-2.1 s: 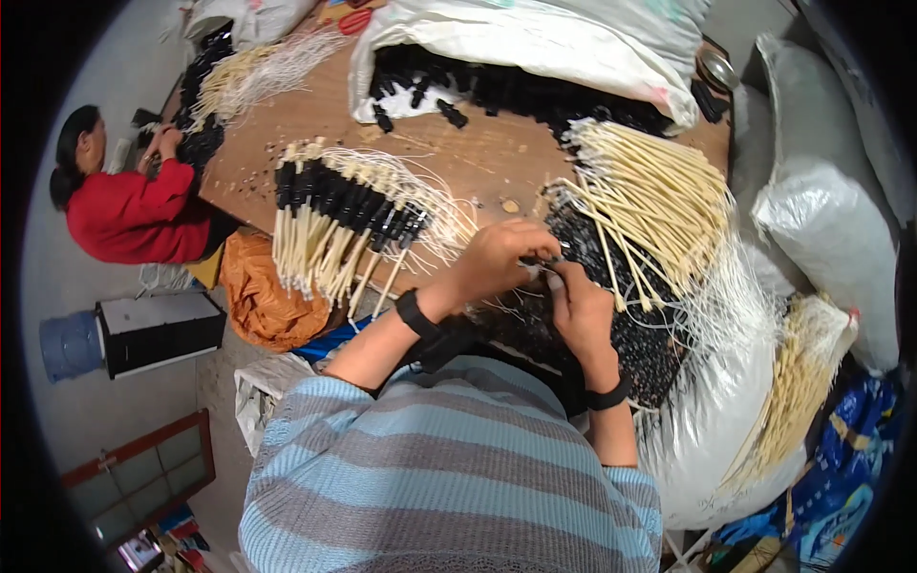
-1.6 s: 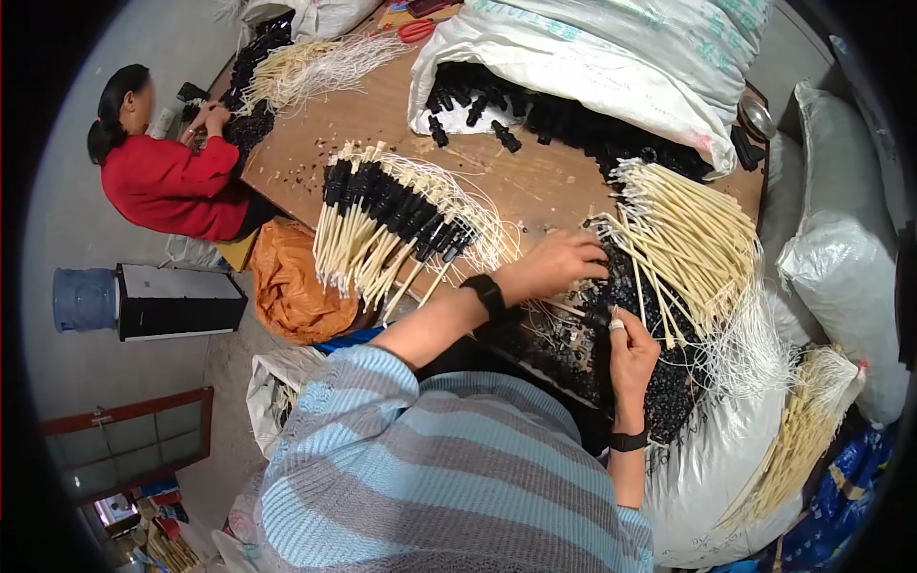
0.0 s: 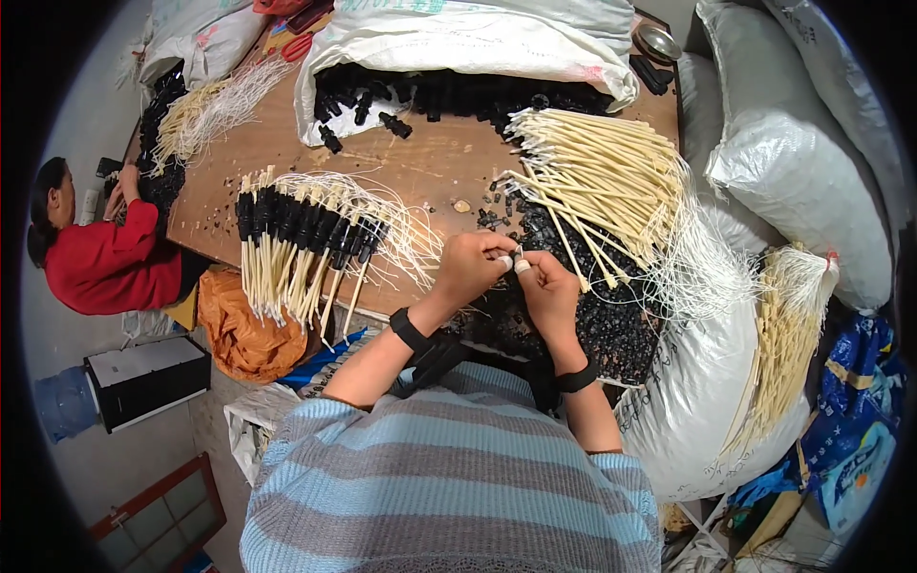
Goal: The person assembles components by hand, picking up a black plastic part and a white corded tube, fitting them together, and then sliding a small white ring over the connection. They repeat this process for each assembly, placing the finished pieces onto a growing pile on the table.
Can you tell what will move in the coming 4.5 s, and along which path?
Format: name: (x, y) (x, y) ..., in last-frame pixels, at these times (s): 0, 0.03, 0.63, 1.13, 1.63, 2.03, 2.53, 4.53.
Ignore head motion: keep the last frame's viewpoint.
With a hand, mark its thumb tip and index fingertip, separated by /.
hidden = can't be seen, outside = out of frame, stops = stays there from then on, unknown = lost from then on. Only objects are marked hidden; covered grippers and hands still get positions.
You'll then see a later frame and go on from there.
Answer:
cream corded tube with black fitting: (513, 261) (514, 261) (489, 262) (431, 243) hidden hidden hidden hidden
black plastic fitting: (396, 125) (396, 125) (396, 125) (396, 125) (396, 125) (422, 148) (479, 210) (493, 257)
cream corded tube: hidden hidden hidden hidden hidden (541, 215) (498, 244) (442, 254)
left hand: (506, 255)/(512, 239) (506, 257)/(512, 244) (493, 271)/(511, 251) (420, 248)/(424, 232) (367, 184)/(367, 153) (413, 153)/(424, 143) (458, 209)/(482, 189) (472, 255)/(493, 245)
right hand: (521, 263)/(519, 259) (520, 263)/(520, 260) (530, 285)/(523, 261) (526, 253)/(529, 230) (521, 250)/(523, 237) (567, 242)/(571, 238) (536, 270)/(532, 254) (512, 272)/(509, 261)

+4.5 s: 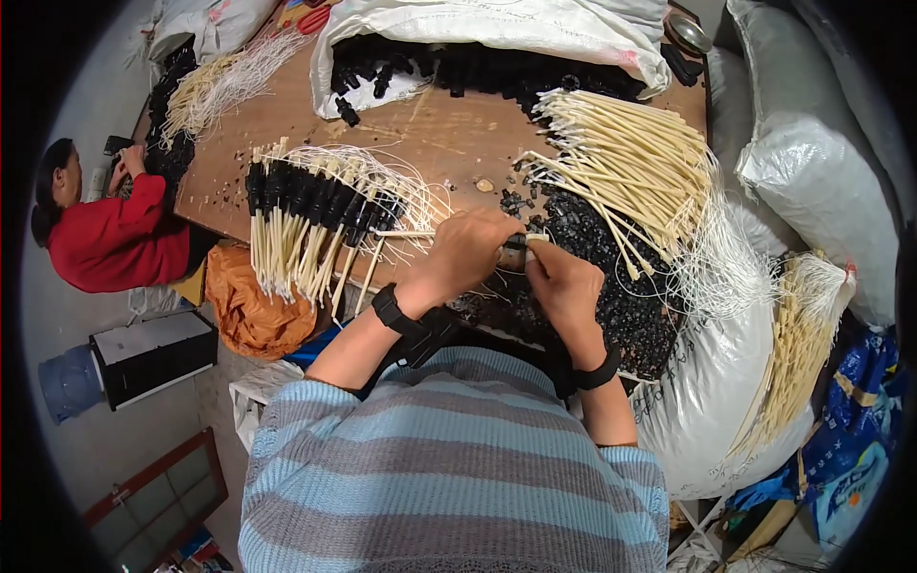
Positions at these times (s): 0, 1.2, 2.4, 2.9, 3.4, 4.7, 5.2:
black plastic fitting: (514, 241) (511, 248) (534, 265) (532, 244) (522, 250) (501, 253) (378, 209)
cream corded tube: (461, 235) (507, 247) (503, 263) (464, 239) (516, 249) (438, 253) (368, 245)
left hand: (492, 238)/(515, 228) (506, 247)/(524, 233) (468, 189)/(479, 168) (537, 246)/(544, 232) (525, 253)/(535, 242) (495, 262)/(506, 240) (383, 220)/(371, 193)
right hand: (533, 257)/(531, 246) (529, 260)/(526, 247) (551, 259)/(547, 257) (548, 248)/(537, 252) (539, 250)/(538, 249) (525, 261)/(520, 245) (496, 290)/(489, 263)

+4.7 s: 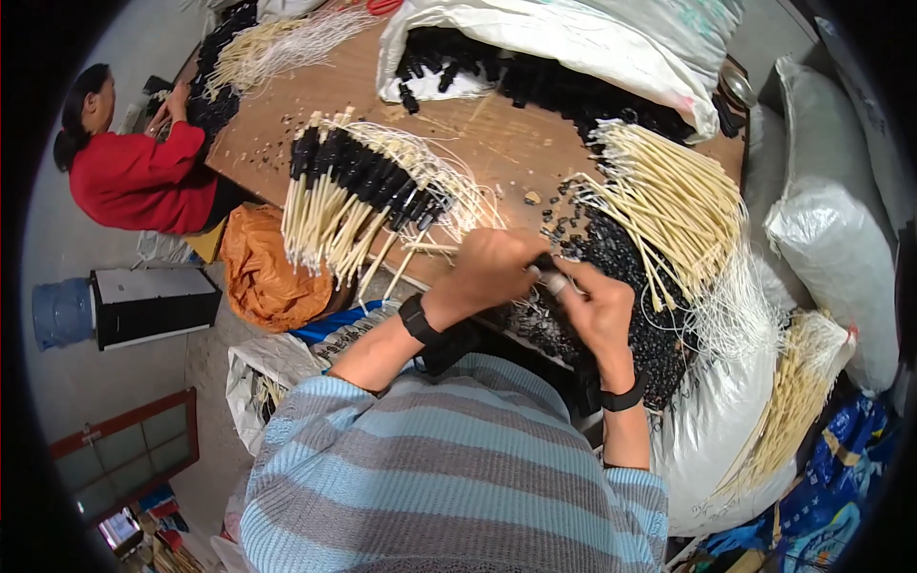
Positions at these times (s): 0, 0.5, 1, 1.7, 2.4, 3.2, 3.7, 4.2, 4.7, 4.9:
black plastic fitting: (542, 264) (429, 199) hidden hidden hidden hidden hidden hidden hidden hidden
cream corded tube: (480, 254) (411, 232) hidden hidden hidden hidden hidden hidden hidden hidden
black plastic fitting: hidden hidden hidden hidden (541, 198) (565, 238) (548, 247) (559, 268) (557, 273) (563, 281)
cream corded tube: hidden hidden hidden (623, 228) (592, 236) (540, 245) (513, 238) (535, 265) (530, 270) (524, 273)
left hand: (533, 272)/(547, 253) (430, 211)/(426, 182) (573, 86)/(559, 68) (518, 138)/(541, 124) (533, 207)/(554, 185) (551, 248)/(558, 231) (524, 247)/(552, 235) (540, 270)/(564, 264) (540, 240)/(551, 236) (520, 204)/(538, 188)
right hand: (562, 276)/(560, 260) (529, 300)/(529, 272) (567, 294)/(571, 276) (638, 270)/(650, 258) (618, 287)/(620, 273) (570, 287)/(572, 272) (583, 274)/(586, 264) (568, 279)/(569, 266) (568, 280)/(566, 271) (582, 278)/(579, 274)

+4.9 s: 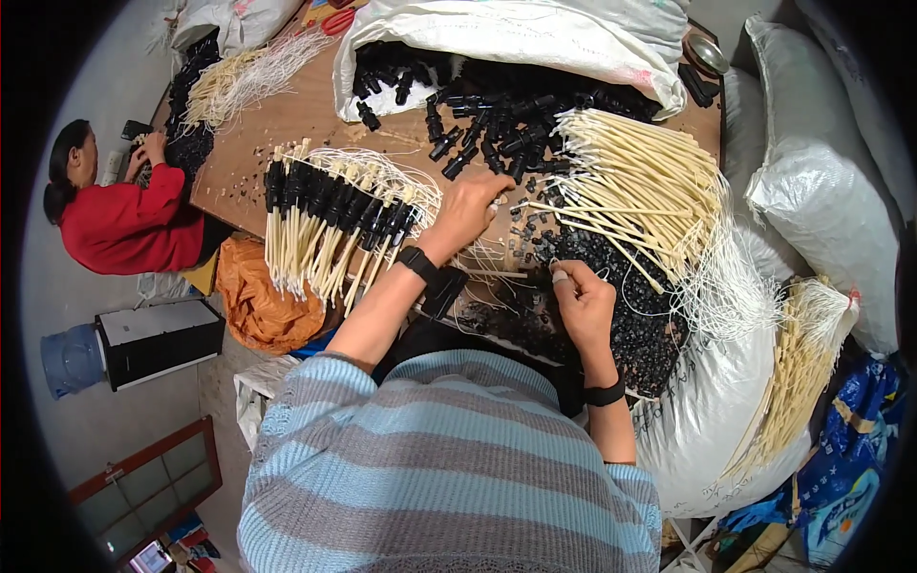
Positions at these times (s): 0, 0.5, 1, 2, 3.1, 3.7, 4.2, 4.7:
black plastic fitting: (542, 278) (540, 252) (534, 258) (404, 218) hidden hidden hidden hidden
cream corded tube: (502, 274) (481, 259) (526, 258) (388, 253) hidden hidden hidden hidden
black plastic fitting: hidden hidden hidden hidden (528, 234) (501, 216) (547, 247) (485, 210)
cream corded tube: hidden hidden hidden hidden (556, 253) (470, 237) (506, 254) (460, 226)
left hand: (494, 205)/(509, 186) (549, 252)/(554, 239) (534, 247)/(541, 236) (404, 224)/(400, 201) (518, 236)/(535, 223) (494, 230)/(501, 217) (542, 252)/(552, 227) (496, 224)/(496, 223)
right hand: (560, 273)/(557, 269) (554, 259)/(546, 257) (550, 267)/(550, 264) (542, 273)/(541, 262) (573, 271)/(571, 251) (618, 277)/(613, 274) (576, 260)/(586, 234) (643, 286)/(631, 298)

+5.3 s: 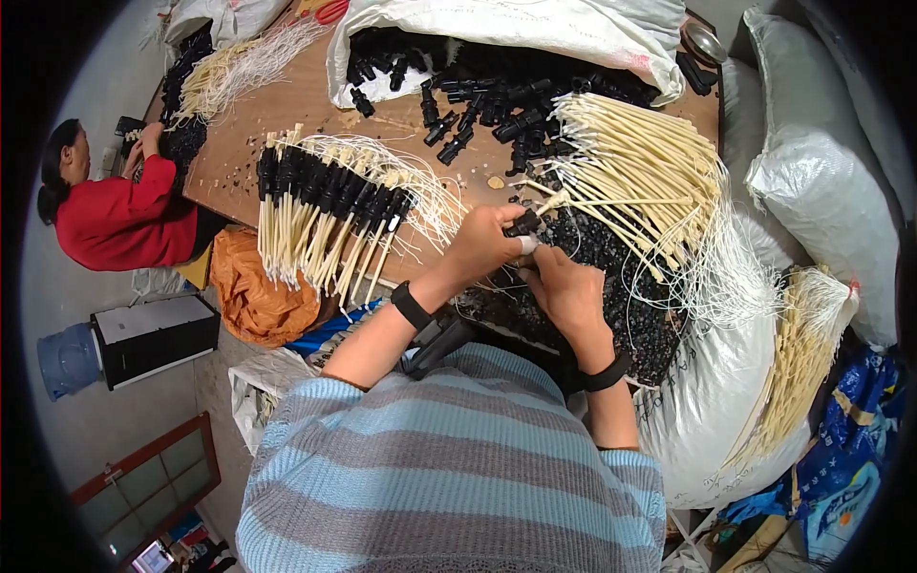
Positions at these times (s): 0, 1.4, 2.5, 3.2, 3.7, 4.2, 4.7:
black plastic fitting: (523, 223) (525, 249) (520, 272) (523, 240) (508, 238) (522, 252) (512, 257)
cream corded tube: (494, 241) (465, 241) (499, 270) (493, 259) (469, 242) (468, 247) (502, 258)
left hand: (531, 238)/(536, 233) (503, 254)/(532, 233) (506, 273)/(531, 235) (518, 257)/(531, 236) (491, 243)/(512, 230) (497, 255)/(526, 240) (512, 262)/(527, 243)
right hand: (525, 270)/(538, 261) (540, 262)/(542, 249) (541, 253)/(539, 250) (539, 269)/(536, 260) (553, 262)/(552, 251) (539, 266)/(540, 251) (536, 266)/(535, 252)

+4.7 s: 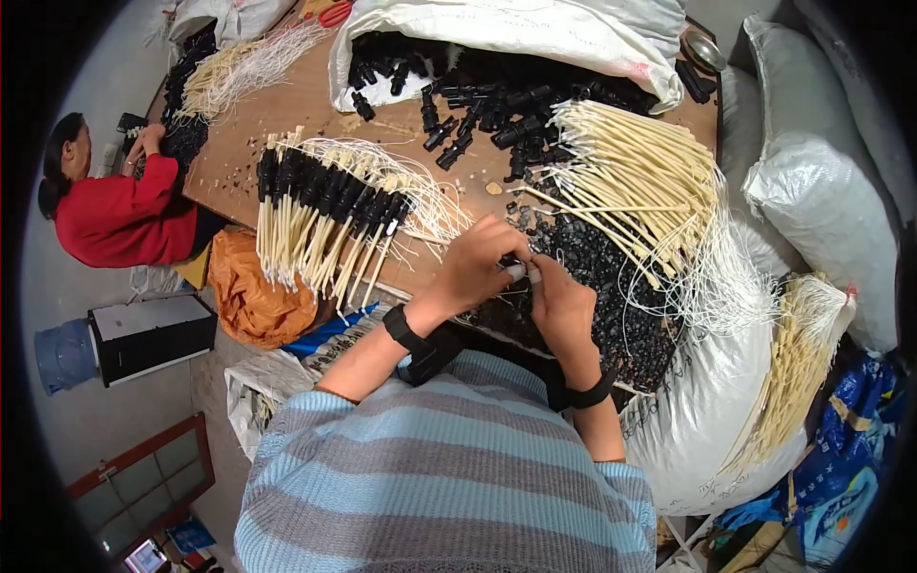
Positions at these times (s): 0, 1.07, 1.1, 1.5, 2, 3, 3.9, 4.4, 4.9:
black plastic fitting: (512, 262) (541, 280) (540, 281) (543, 273) (539, 264) (534, 272) hidden hidden hidden
cream corded tube: (502, 262) (505, 277) (505, 278) (509, 269) (517, 259) (458, 255) hidden hidden hidden
black plastic fitting: hidden hidden hidden hidden hidden (454, 152) (467, 157) (489, 191) (490, 244)
cream corded tube: hidden hidden hidden hidden hidden hidden (586, 211) (553, 228) (569, 231)
left hand: (511, 266)/(526, 248) (484, 209)/(490, 198) (483, 209)/(491, 195) (504, 223)/(519, 212) (529, 261)/(545, 248) (519, 276)/(537, 268) (461, 167)/(476, 158) (471, 200)/(486, 179) (483, 244)/(499, 225)
right hand: (535, 271)/(534, 258) (556, 276)/(556, 269) (557, 276)/(556, 268) (558, 268)/(558, 263) (550, 261)/(554, 259) (538, 276)/(553, 276) (631, 218)/(629, 209) (575, 256)/(575, 238) (581, 262)/(583, 245)

